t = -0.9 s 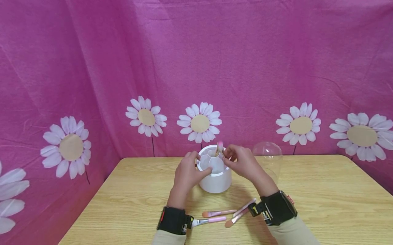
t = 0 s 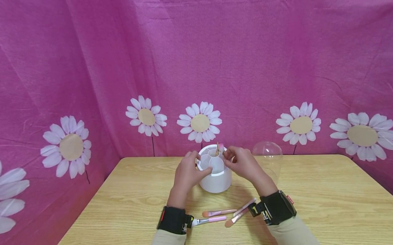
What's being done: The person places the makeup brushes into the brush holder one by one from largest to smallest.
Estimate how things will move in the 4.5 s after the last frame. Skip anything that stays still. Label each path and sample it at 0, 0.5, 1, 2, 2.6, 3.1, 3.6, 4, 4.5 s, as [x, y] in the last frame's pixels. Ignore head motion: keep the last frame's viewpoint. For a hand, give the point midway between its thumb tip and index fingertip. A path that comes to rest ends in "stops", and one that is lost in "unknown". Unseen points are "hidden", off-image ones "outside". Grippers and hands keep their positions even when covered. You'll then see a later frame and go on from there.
right hand: [226, 158] [225, 159] [226, 159] [224, 158] [225, 156] [226, 155] [224, 166] [222, 194] [219, 212]

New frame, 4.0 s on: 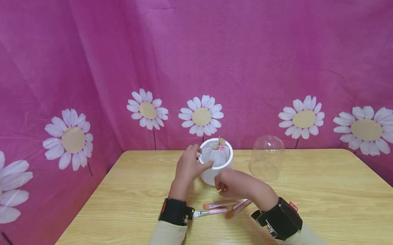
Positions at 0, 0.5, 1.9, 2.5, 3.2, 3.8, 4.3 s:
makeup brush with pink and white bristles: [210, 212] [210, 212] [210, 208] [218, 178] [233, 147] stops
right hand: [223, 188] [220, 205] [222, 207] [225, 180] [235, 150] stops

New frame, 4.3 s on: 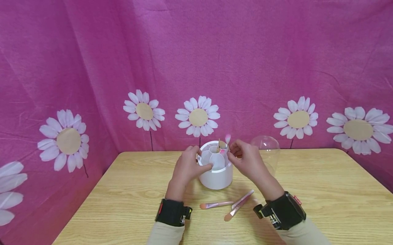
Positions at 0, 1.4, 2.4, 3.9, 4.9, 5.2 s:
makeup brush with pink and white bristles: [228, 148] [226, 151] stops
right hand: [230, 151] [228, 157] [229, 159] [229, 159] [231, 163] [229, 178]

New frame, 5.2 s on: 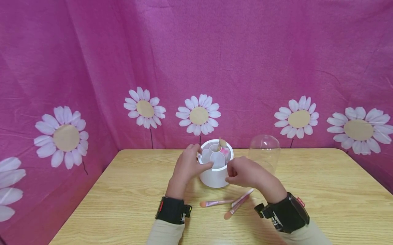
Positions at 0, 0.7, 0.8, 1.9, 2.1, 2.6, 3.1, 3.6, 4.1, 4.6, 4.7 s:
pink makeup brush with orange bristles: [217, 203] [217, 203] [217, 203] [239, 154] [243, 145] [232, 148] stops
right hand: [231, 176] [222, 197] [222, 198] unknown

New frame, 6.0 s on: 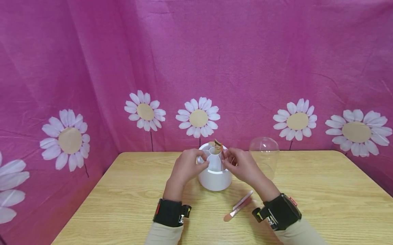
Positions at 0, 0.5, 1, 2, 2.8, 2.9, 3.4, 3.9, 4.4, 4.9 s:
right hand: [225, 159] [226, 162] [225, 163] [225, 164] [228, 164] [228, 163] [232, 158] [229, 158] [231, 158] [233, 181]

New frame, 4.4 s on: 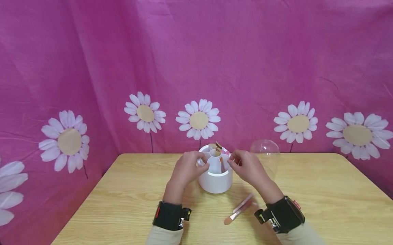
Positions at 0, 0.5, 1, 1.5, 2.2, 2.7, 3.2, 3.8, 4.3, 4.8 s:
pink makeup brush with orange bristles: [238, 213] [238, 213] [235, 214] [234, 207] [235, 203] [234, 202] [231, 194] [225, 173] [227, 155] [224, 157]
right hand: [231, 160] [233, 183] [232, 209] [239, 201] [239, 198] [236, 197] [234, 192] [226, 171] [229, 153] [226, 157]

